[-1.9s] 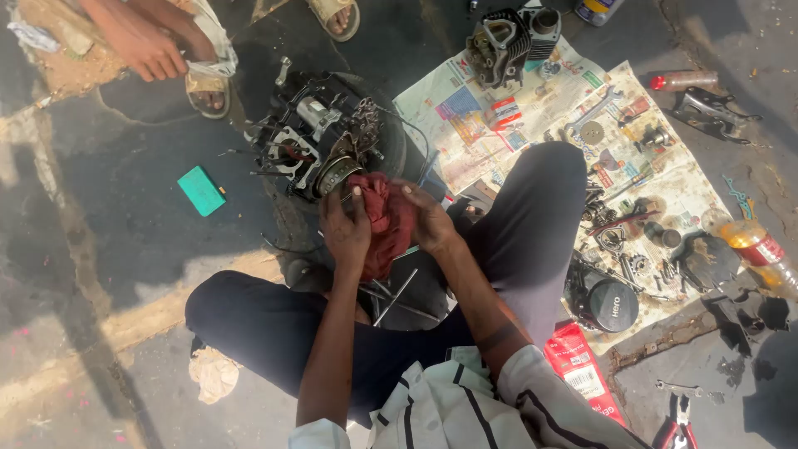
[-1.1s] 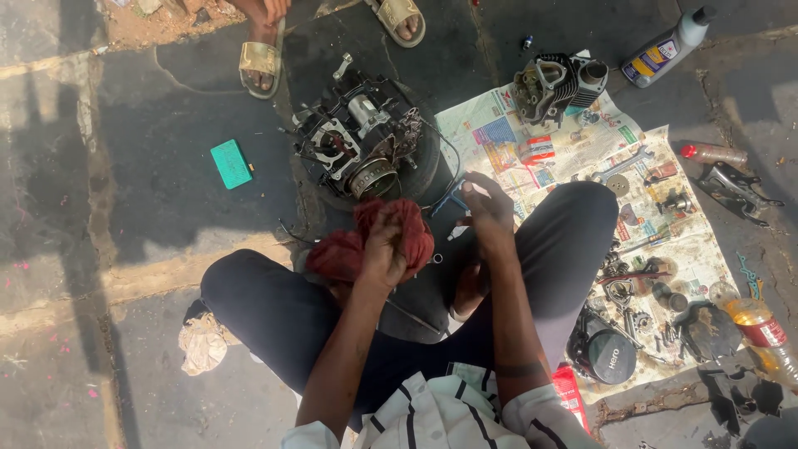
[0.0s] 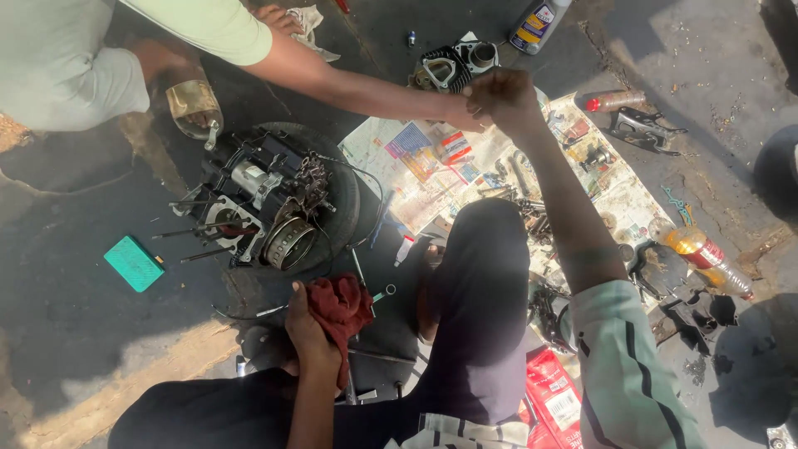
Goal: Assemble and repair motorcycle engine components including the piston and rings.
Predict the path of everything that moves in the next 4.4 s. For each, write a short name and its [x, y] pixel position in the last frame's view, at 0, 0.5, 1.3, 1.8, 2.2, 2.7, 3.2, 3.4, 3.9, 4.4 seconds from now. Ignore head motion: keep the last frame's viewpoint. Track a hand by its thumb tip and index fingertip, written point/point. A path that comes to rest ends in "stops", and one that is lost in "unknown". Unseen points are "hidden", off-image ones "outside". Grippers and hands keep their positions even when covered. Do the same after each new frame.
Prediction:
red cloth rag: [339, 309] [352, 295] [364, 282] [360, 284] [316, 300] [288, 315] [311, 325] [318, 315] [268, 326] [298, 310]
silver piston: hidden hidden [496, 101] [486, 96] [365, 214] [281, 347] [306, 290] [311, 278] [251, 320] [310, 268]
left hand: [294, 286]/[312, 282] [339, 284]/[344, 290] [343, 270]/[360, 268] [331, 284]/[335, 267] [312, 287]/[306, 266] [325, 298]/[307, 280] [349, 287]/[343, 275] [339, 284]/[333, 274] [252, 292]/[265, 279] [305, 280]/[299, 267]
right hand: [471, 92]/[470, 90] [489, 116]/[509, 80] [485, 110]/[497, 87] [493, 126]/[491, 57] [403, 208]/[343, 173] [293, 357]/[258, 326] [288, 250]/[296, 297] [293, 240]/[305, 281] [289, 338]/[285, 314] [316, 289]/[307, 262]

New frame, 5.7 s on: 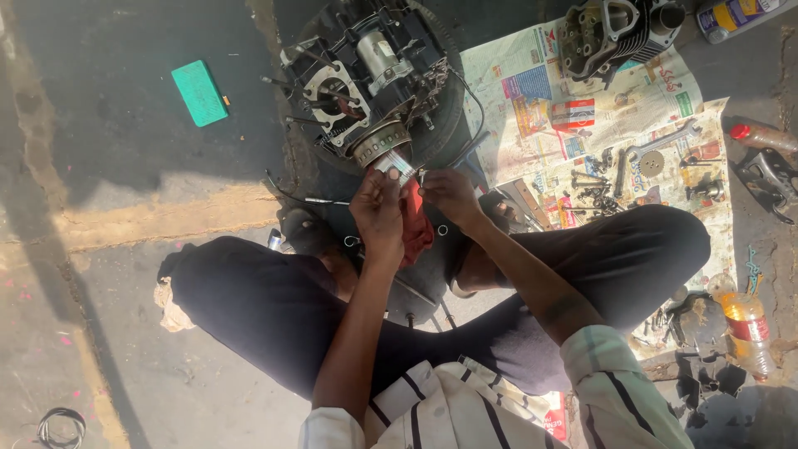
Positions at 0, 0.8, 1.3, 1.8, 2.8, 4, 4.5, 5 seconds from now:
red cloth rag: [415, 224] [443, 234] [460, 205] [417, 218] [444, 225] [433, 218] [442, 246] [442, 246]
silver piston: [393, 167] [436, 240] [422, 216] hidden hidden [466, 202] [461, 178] [509, 186]
small orange and white cardboard box: [572, 115] [572, 115] [572, 115] [572, 115] [572, 115] [572, 115] [572, 115] [600, 100]
left hand: [395, 175]/[400, 183] [421, 237]/[426, 213] [408, 219]/[419, 196] [424, 234]/[428, 239] [441, 234]/[446, 233] [449, 208]/[446, 201] [436, 187]/[438, 184] [498, 196]/[498, 193]
right hand: [424, 194]/[424, 172] [441, 174]/[428, 169] [504, 158]/[466, 148] [442, 251]/[433, 208] [448, 185]/[425, 198] [482, 196]/[448, 196] [488, 141]/[490, 146] [565, 108]/[610, 97]

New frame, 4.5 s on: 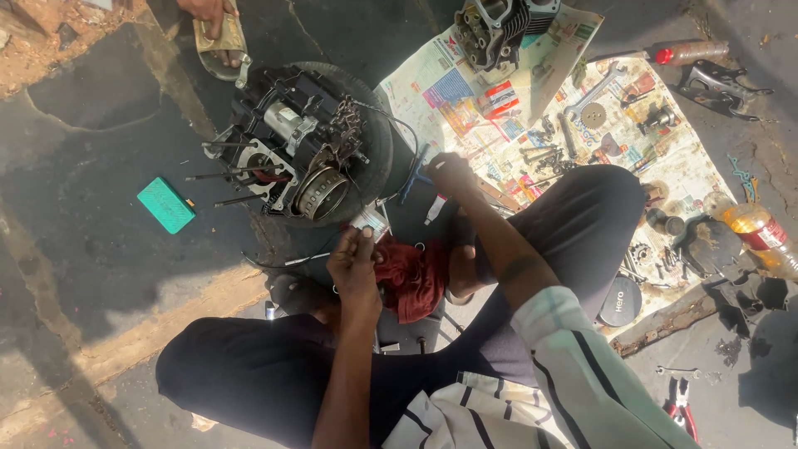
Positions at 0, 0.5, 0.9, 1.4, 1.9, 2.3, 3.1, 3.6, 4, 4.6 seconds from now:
silver piston: [370, 224] [451, 205] [461, 168] [457, 184] [450, 219] hidden hidden hidden hidden hidden
small orange and white cardboard box: [499, 101] [521, 91] [522, 90] [463, 150] [332, 286] [343, 266] [368, 249] [365, 262] [372, 264] [412, 273]
shiny foil packet: hidden hidden hidden hidden hidden hidden [382, 227] [388, 235] [408, 233] [417, 198]
left hand: [366, 234]/[370, 230] [450, 215]/[450, 212] [458, 168]/[457, 168] [423, 130]/[446, 138] [337, 268]/[313, 227] [376, 254]/[335, 223] [386, 262]/[359, 203] [385, 265]/[372, 204] [384, 267]/[387, 203] [410, 261]/[397, 251]
right hand: [426, 168]/[430, 172] [494, 113]/[530, 90] [500, 112]/[525, 97] [479, 162]/[462, 135] [397, 266]/[382, 247] [392, 247]/[395, 229] [408, 204]/[400, 183] [408, 244]/[388, 224] [423, 227]/[394, 218] [426, 169]/[422, 166]

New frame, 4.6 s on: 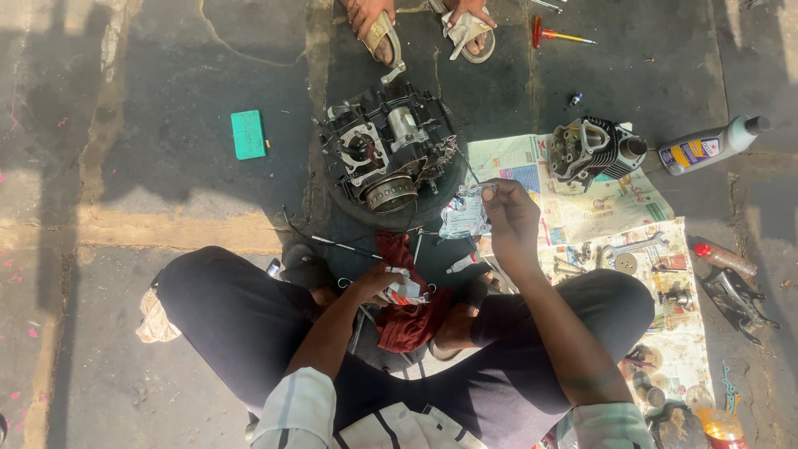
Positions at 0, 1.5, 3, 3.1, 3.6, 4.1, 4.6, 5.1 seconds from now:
small orange and white cardboard box: [403, 291] [412, 217] [382, 255] [371, 247] [343, 253] stops
shiny foil packet: [465, 215] hidden [544, 214] [546, 192] [459, 216] [452, 231] [458, 244] hidden
left hand: [405, 280]/[396, 268] [416, 231]/[411, 189] [373, 245]/[370, 238] [362, 235]/[357, 232] [451, 243]/[431, 189] [438, 203]/[443, 211] [451, 226]/[455, 223] [465, 446]/[483, 431]
right hand: [488, 194]/[484, 191] [439, 246]/[423, 219] [548, 198]/[549, 200] [536, 191]/[550, 179] [468, 200]/[467, 191] [465, 225]/[464, 214] [476, 230]/[477, 229] [582, 432]/[568, 410]

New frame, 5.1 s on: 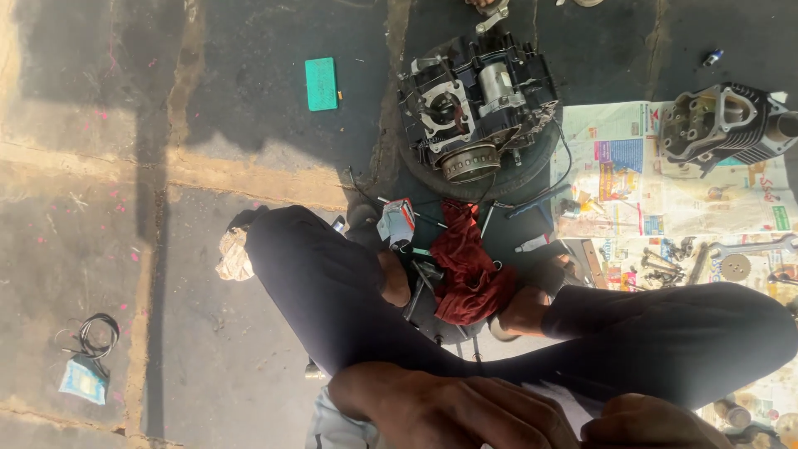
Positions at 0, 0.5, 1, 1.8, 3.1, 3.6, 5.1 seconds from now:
shiny foil packet: hidden hidden [477, 365] [472, 266] [469, 229] [473, 230] hidden
left hand: outside outside [522, 383]/[542, 367] [499, 240]/[490, 238] [481, 189]/[482, 182] [487, 195]/[490, 186] [481, 206]/[492, 197]
right hand: outside/[601, 441] outside unknown

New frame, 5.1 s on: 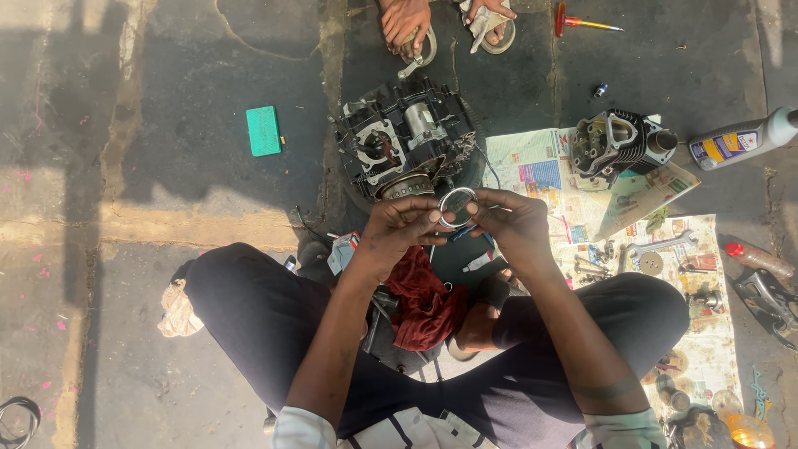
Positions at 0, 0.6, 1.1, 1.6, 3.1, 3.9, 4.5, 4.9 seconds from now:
set of thin metal piston rings: [458, 207] [459, 204] [460, 211] [461, 205] [542, 230] [559, 231] [553, 232] [553, 225]
left hand: [434, 214]/[444, 204] [436, 214]/[444, 207] [437, 213]/[445, 206] [436, 206]/[444, 204] [526, 229]/[520, 208] [508, 240]/[497, 223] [524, 243]/[522, 233] [547, 237]/[547, 214]
right hand: [471, 208]/[469, 194] [479, 201]/[471, 192] [476, 207]/[468, 199] [480, 204]/[476, 194] [559, 234]/[558, 227] [563, 238]/[562, 238] [546, 237]/[551, 236] [545, 239]/[548, 235]

